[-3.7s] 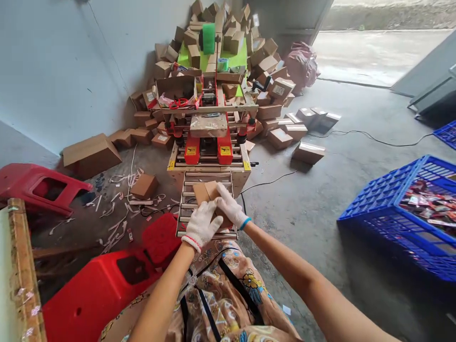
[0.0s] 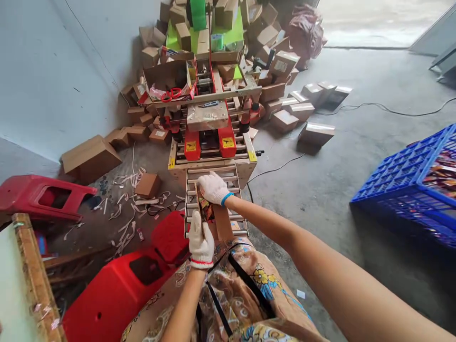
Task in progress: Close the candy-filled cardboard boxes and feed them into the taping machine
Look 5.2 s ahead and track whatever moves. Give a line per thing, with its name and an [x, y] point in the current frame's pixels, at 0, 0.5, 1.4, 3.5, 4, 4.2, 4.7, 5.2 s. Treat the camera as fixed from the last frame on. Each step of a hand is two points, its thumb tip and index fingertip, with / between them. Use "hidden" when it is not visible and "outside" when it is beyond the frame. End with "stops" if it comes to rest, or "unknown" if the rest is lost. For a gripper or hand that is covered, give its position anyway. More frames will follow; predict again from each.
small cardboard candy box: [213, 213] [216, 212] [209, 171] hidden hidden hidden hidden hidden
small cardboard candy box: hidden hidden hidden hidden [99, 323] [162, 257] [209, 209] [218, 210]
left hand: [204, 226]/[198, 212] [221, 236]/[217, 212] [175, 220]/[171, 214] unknown
right hand: [201, 188]/[200, 187] [216, 175]/[213, 166] [207, 191]/[207, 169] unknown

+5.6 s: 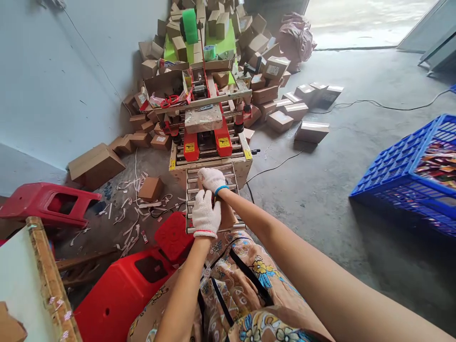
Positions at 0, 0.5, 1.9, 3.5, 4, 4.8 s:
small cardboard candy box: hidden hidden hidden hidden [156, 258] [209, 211]
left hand: [218, 202]/[212, 192] [208, 195]/[204, 185] [205, 197]/[210, 190] unknown
right hand: [195, 179]/[197, 173] [206, 176]/[200, 173] [218, 234]/[208, 206] unknown

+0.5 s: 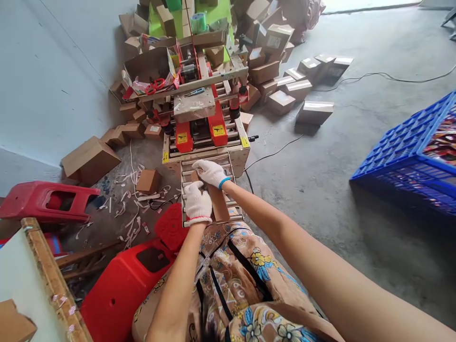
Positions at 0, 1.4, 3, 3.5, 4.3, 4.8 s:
small cardboard candy box: hidden hidden hidden [147, 262] [202, 207] [203, 203]
right hand: [198, 170]/[192, 167] [213, 229]/[201, 202] unknown

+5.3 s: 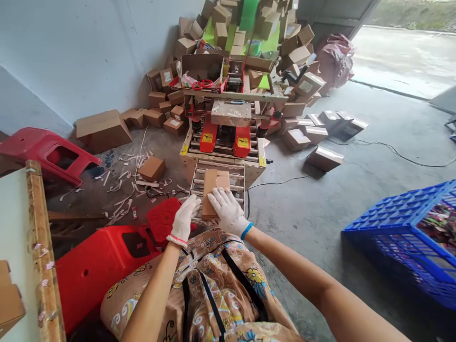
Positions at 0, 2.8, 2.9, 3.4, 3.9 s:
small cardboard candy box: hidden [212, 190] [214, 193] [220, 198] [217, 191]
left hand: [192, 204]/[197, 198] [202, 190]/[201, 186] [204, 190]/[200, 184] [212, 214]/[215, 197] [219, 214]/[223, 199]
right hand: [215, 217]/[209, 194] [223, 174]/[219, 162] [221, 180]/[215, 170] [208, 168]/[209, 166] [212, 208]/[213, 188]

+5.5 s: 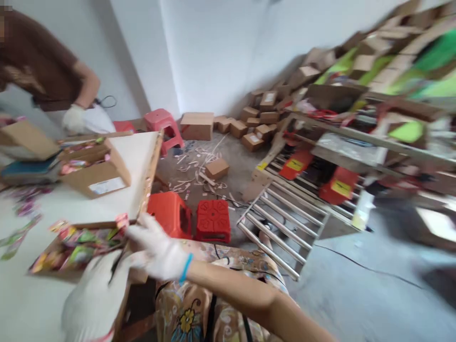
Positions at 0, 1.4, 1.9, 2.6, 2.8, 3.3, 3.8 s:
small cardboard candy box: [84, 250] [296, 216] [288, 221] [287, 224] [288, 219] [292, 227] [295, 220]
right hand: [127, 268]/[127, 233] [319, 216]/[312, 202] [299, 235]/[296, 227] [304, 211]/[303, 209] [299, 207]/[300, 206] [309, 201]/[309, 193] [281, 254]/[285, 226]

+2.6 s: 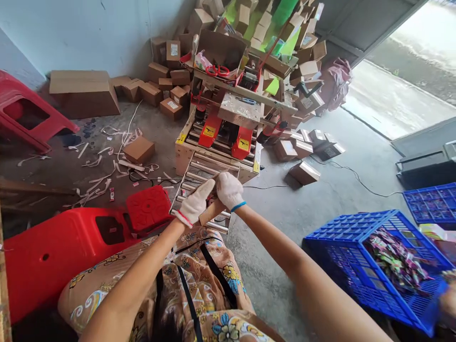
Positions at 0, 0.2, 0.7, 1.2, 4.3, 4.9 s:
left hand: [205, 200]/[215, 186] [202, 189]/[206, 171] [225, 228]/[216, 203] [211, 207]/[211, 197] [191, 201]/[185, 191] [198, 198]/[201, 187]
right hand: [221, 184]/[221, 181] [217, 181]/[218, 179] [223, 173]/[222, 164] [211, 232]/[209, 205] [233, 175]/[231, 164] [219, 175]/[219, 172]

